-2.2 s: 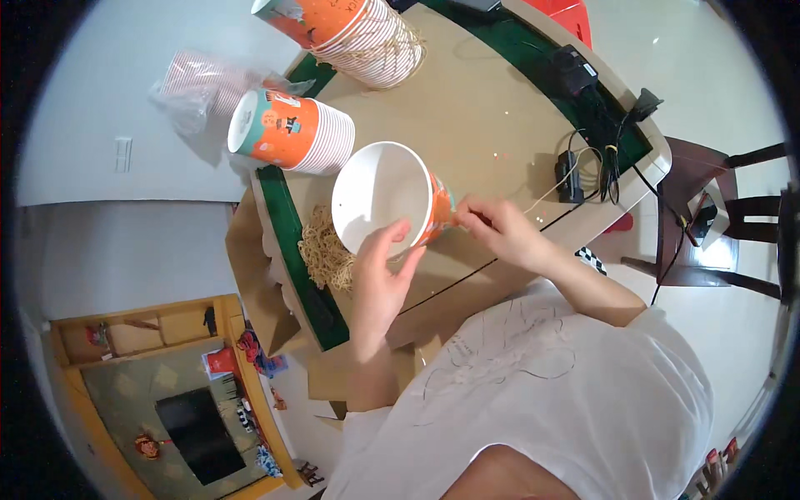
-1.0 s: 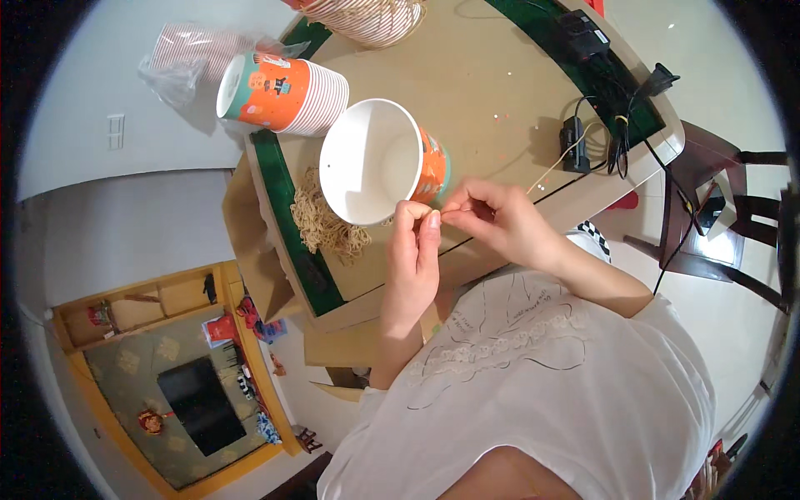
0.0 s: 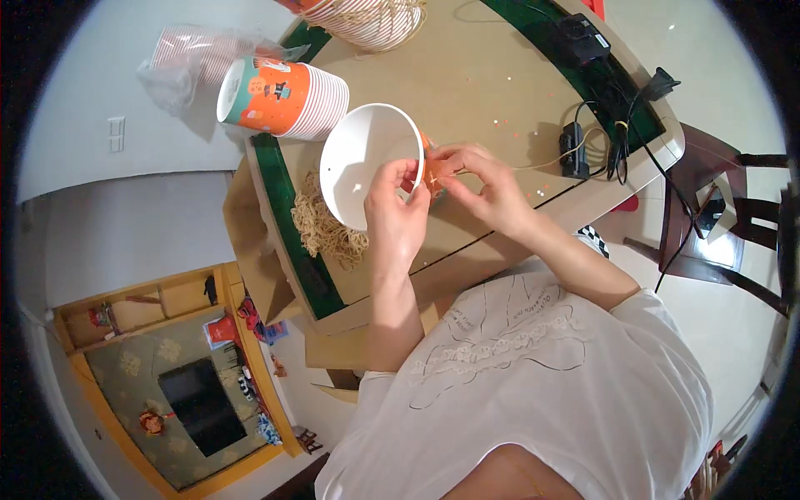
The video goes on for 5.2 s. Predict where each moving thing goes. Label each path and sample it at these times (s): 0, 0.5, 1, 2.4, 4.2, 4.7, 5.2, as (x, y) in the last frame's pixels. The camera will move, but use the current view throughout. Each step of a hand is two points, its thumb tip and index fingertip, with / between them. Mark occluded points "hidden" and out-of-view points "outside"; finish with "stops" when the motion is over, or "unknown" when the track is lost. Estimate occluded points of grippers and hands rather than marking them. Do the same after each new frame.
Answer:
orange and white paper bucket: (380, 165) (378, 165) (377, 166) (374, 156) (359, 176) stops
piece of tan twine: (522, 167) (521, 170) (521, 169) (528, 165) (404, 242) (436, 239) (442, 222)
left hand: (419, 184)/(418, 165) (420, 181)/(413, 165) (411, 172)/(411, 159) (408, 158)/(409, 157) (404, 198)/(394, 192) (415, 186)/(410, 178) (414, 187)/(406, 185)
right hand: (446, 183)/(450, 178) (442, 183)/(442, 177) (438, 165)/(437, 161) (441, 165)/(443, 153) (407, 152)/(407, 149) (413, 156)/(408, 150) (419, 160)/(413, 157)

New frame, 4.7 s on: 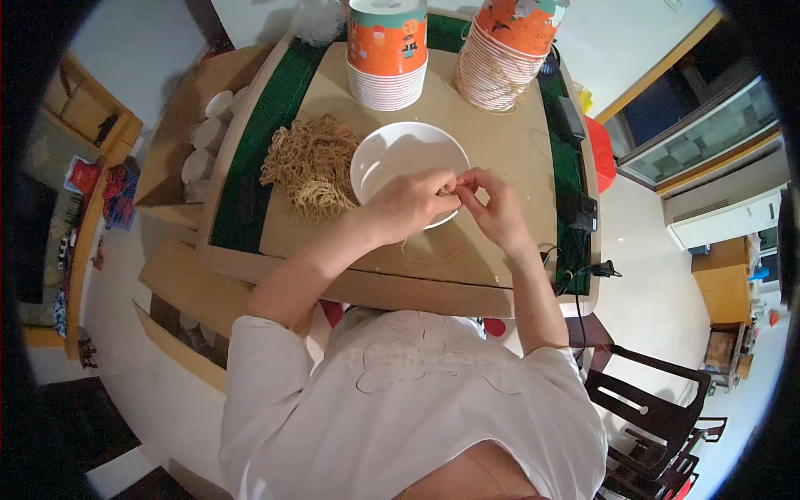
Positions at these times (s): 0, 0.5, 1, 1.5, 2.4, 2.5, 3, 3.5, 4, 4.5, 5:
orange and white paper bucket: (410, 169) (412, 171) (413, 179) (412, 186) (412, 191) (411, 190) (417, 194) (416, 199) (412, 205) (416, 183) (430, 198)
piece of tan twine: (425, 259) (447, 251) (447, 242) (445, 249) (464, 235) (464, 237) (464, 242) (471, 233) (470, 232) (456, 241) (442, 213)
left hand: (448, 212)/(451, 204) (453, 213)/(450, 208) (469, 207)/(468, 217) (465, 210)/(464, 218) (461, 209)/(459, 207) (459, 206)/(456, 204) (461, 199)/(458, 197) (460, 189)/(456, 190) (465, 209)/(461, 205) (468, 245)/(471, 245) (443, 184)/(450, 188)
right hand: (460, 192)/(460, 186) (464, 199)/(464, 194) (477, 216)/(478, 211) (474, 218)/(475, 206) (474, 213)/(476, 208) (471, 214)/(476, 207) (471, 210)/(475, 205) (472, 209)/(475, 208) (477, 210)/(479, 207) (471, 227)/(474, 217) (462, 238)/(459, 223)

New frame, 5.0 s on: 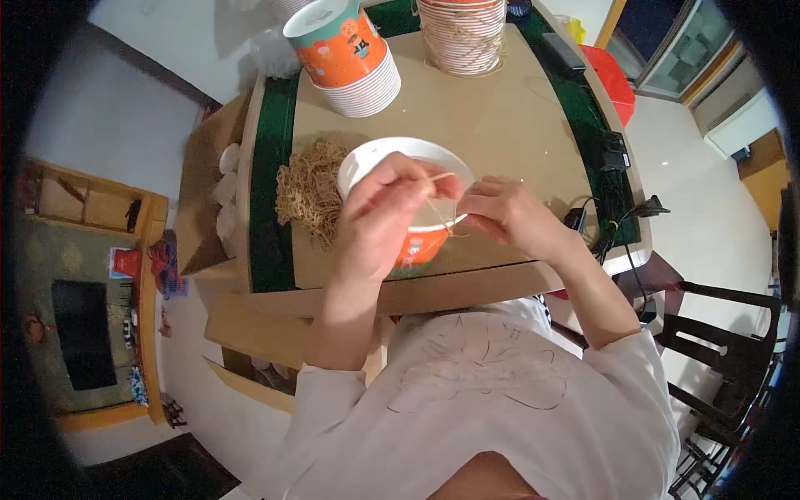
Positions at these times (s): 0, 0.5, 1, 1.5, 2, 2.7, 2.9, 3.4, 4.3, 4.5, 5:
orange and white paper bucket: (409, 200) (469, 166) (460, 153) (463, 173) (431, 167) (438, 162) (437, 161) (435, 165) (446, 158) stops
piece of tan twine: (438, 206) (439, 209) (469, 227) (525, 204) (512, 212) (404, 181) (398, 175) (392, 173) (466, 236) (475, 226) (477, 230)
left hand: (415, 181)/(427, 182) (390, 176)/(415, 171) (416, 191)/(448, 146) (481, 242)/(477, 210) (443, 233)/(439, 224) (483, 198)/(476, 182) (468, 196)/(463, 186) (459, 194)/(463, 171) (468, 201)/(486, 174) (473, 216)/(492, 192) (487, 187)/(472, 194)
right hand: (476, 222)/(467, 208) (457, 235)/(453, 226) (477, 254)/(464, 251) (641, 269)/(626, 284) (700, 288)/(697, 304) (499, 205)/(495, 207) (484, 193)/(479, 192) (481, 186)/(479, 183) (491, 195)/(491, 187) (498, 204)/(497, 196) (486, 202)/(484, 200)

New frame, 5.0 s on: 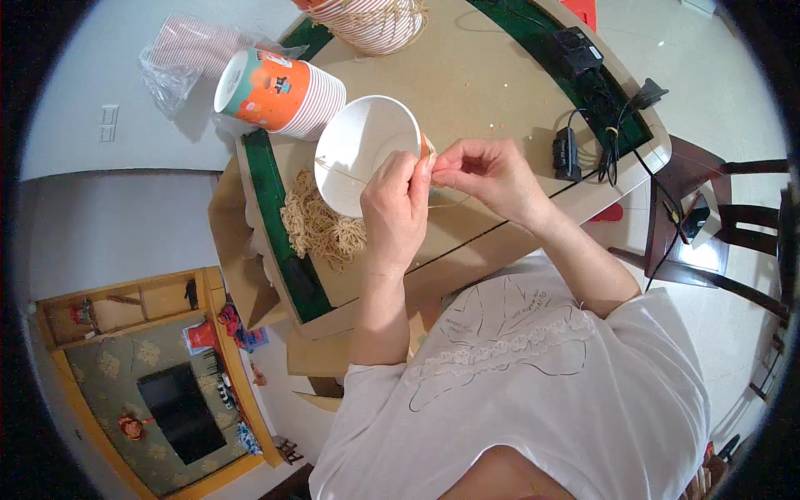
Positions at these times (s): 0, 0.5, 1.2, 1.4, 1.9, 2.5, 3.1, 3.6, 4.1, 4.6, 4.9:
piece of tan twine: (440, 206) (438, 211) (424, 202) (420, 202) (420, 205) (421, 208) (421, 206) (421, 206) (434, 216) (432, 211) (350, 178)
left hand: (428, 161)/(419, 174) (427, 158)/(422, 163) (388, 154)/(396, 138) (399, 159)/(406, 145) (407, 161)/(414, 145) (403, 159)/(408, 150) (402, 160)/(407, 149) (403, 161)/(409, 150) (430, 179)/(430, 151) (425, 166)/(425, 160) (418, 151)/(414, 167)
right hand: (437, 175)/(437, 173) (438, 163)/(435, 164) (432, 154)/(433, 155) (427, 154)/(429, 158) (424, 157)/(429, 159) (425, 152)/(427, 161) (422, 157)/(427, 161) (421, 159)/(428, 162) (432, 166)/(428, 172) (433, 164)/(432, 169) (429, 168)/(433, 165)

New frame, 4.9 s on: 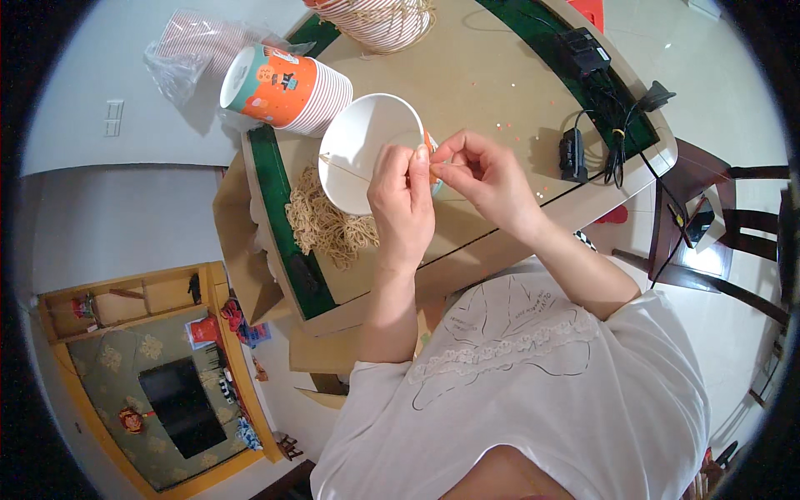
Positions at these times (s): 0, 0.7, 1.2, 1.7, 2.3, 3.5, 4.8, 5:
orange and white paper bucket: (376, 152) (379, 153) (379, 152) (375, 159) (378, 174) (366, 175) (374, 154) (373, 159)
piece of tan twine: (356, 175) (425, 203) (424, 205) (348, 173) (428, 149) (427, 150) (447, 153) (443, 153)
left hand: (425, 150)/(420, 166) (410, 157)/(415, 144) (412, 163)/(419, 147) (398, 141)/(398, 143) (404, 139)/(400, 143) (412, 157)/(408, 139) (428, 168)/(437, 156) (431, 164)/(434, 157)
right hand: (435, 167)/(439, 163) (437, 157)/(442, 159) (433, 157)/(438, 160) (412, 168)/(409, 155) (424, 141)/(425, 137) (423, 121)/(421, 119) (442, 133)/(441, 132) (439, 136)/(439, 138)

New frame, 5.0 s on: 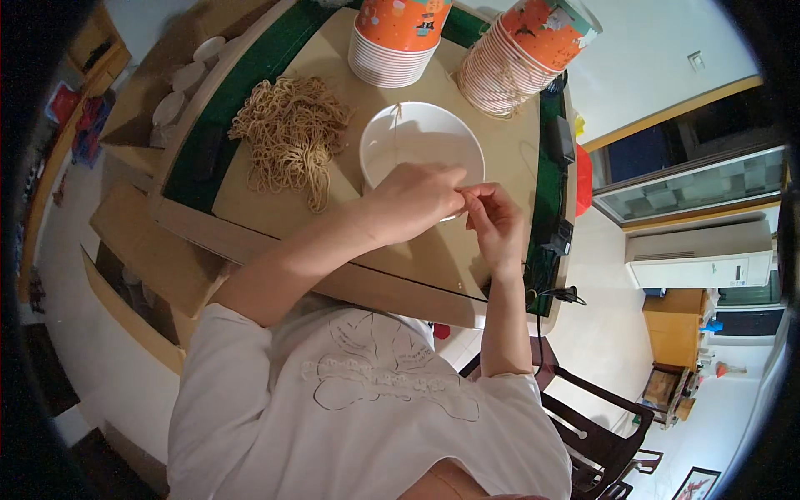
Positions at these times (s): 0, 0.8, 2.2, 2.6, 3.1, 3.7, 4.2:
orange and white paper bucket: (422, 156) (407, 161) (414, 165) (412, 177) (412, 184) stops
piece of tan twine: (458, 206) (443, 194) (458, 190) (460, 188) (460, 185) (471, 196) (490, 201)
left hand: (443, 204)/(451, 202) (453, 184)/(456, 189) (455, 184)/(452, 183) (456, 185)/(453, 185) (457, 174)/(455, 174) (467, 185)/(462, 183) (508, 183)/(501, 185)
right hand: (467, 194)/(463, 194) (457, 203)/(463, 190) (459, 197)/(464, 194) (462, 195)/(464, 192) (462, 194)/(464, 192) (477, 196)/(480, 196) (476, 216)/(483, 217)

